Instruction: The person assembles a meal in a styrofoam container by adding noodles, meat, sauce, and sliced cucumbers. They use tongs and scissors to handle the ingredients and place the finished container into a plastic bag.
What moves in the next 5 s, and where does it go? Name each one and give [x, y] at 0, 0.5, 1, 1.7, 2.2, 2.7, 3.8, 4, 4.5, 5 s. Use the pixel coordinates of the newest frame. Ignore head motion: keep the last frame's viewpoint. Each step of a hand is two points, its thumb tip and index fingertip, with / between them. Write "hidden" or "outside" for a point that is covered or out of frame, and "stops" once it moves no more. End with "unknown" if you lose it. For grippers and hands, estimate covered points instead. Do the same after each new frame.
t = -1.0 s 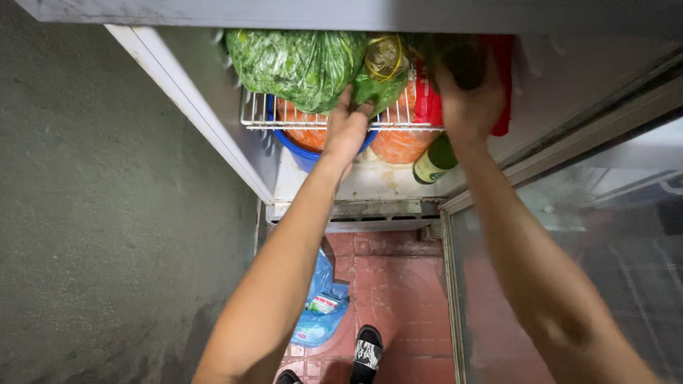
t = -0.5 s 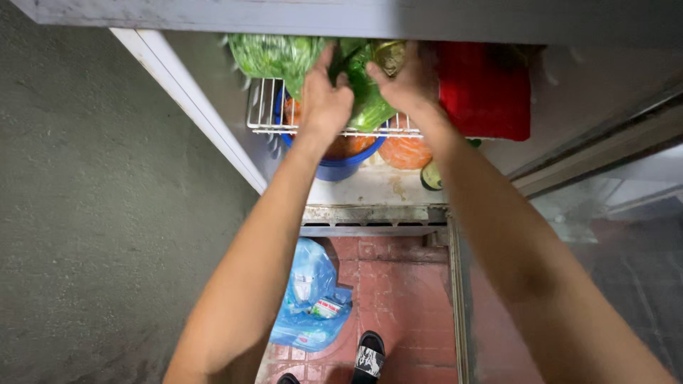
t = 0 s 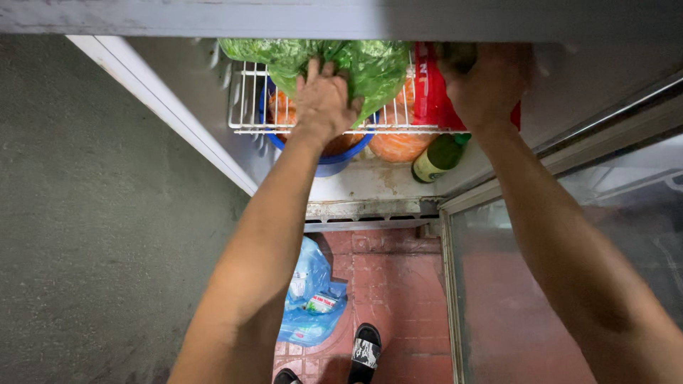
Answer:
bunch of three cucumbers: hidden hidden hidden [349, 122] [297, 173] [293, 170] [308, 194] [288, 205] [295, 204] [279, 208]
thin green plastic bag: [368, 77] [332, 102] [350, 100] [329, 113] [334, 111] [321, 99] [330, 103] [340, 107] [351, 118] [349, 112]
bag of leafy greens: [280, 55] [278, 64] [276, 57] [273, 63] [273, 63] [273, 63] [261, 78] [254, 72] [279, 83] [279, 83]
small vegetable bag tied with yellow band: [457, 58] [404, 74] stops
left hand: [357, 96]/[346, 78] [345, 144]/[348, 135] [311, 75]/[285, 80] [306, 160]/[312, 154] [309, 152]/[314, 159] [292, 148]/[314, 142] [280, 198]/[312, 184] [258, 211]/[293, 193] [261, 211]/[298, 192] [242, 219]/[283, 193]
right hand: [442, 66]/[473, 26] [356, 90]/[355, 62] [390, 129]/[394, 124] [350, 138]/[346, 108] [329, 122]/[339, 89] [318, 137]/[351, 87] [322, 85]/[374, 70] [302, 54]/[342, 53] [352, 74]/[368, 57] [319, 122]/[355, 79]

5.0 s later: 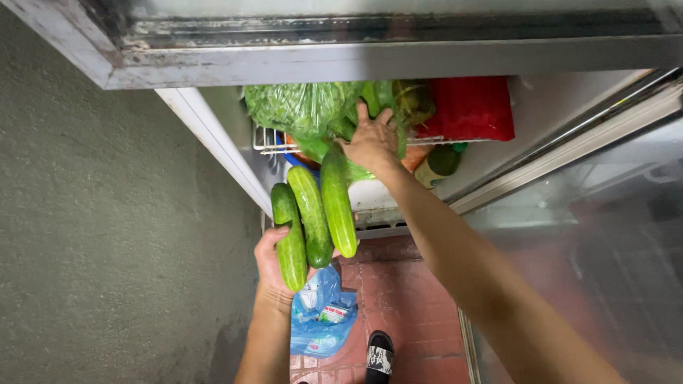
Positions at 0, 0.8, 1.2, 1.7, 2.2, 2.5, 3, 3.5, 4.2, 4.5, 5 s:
bunch of three cucumbers: [313, 218] [313, 234] [319, 234] [325, 246] [473, 350] outside outside hidden hidden hidden hidden
bunch of three cucumbers: hidden hidden hidden [471, 136] outside outside outside hidden hidden hidden hidden
thin green plastic bag: [365, 130] [371, 130] [384, 133] [382, 139] [382, 139] [382, 139] [382, 139] hidden hidden hidden hidden
metal-framed glass fridge door: [571, 267] [571, 267] [571, 267] [571, 267] [571, 267] [571, 267] outside hidden hidden hidden hidden
left hand: [282, 229]/[315, 204] [272, 240]/[305, 219] [279, 240]/[312, 219] [283, 250]/[327, 228] [410, 322]/[455, 334] outside outside unknown
right hand: [336, 140]/[366, 100] [371, 130]/[376, 99] [410, 117]/[390, 116] [498, 156]/[459, 121] outside outside outside unknown

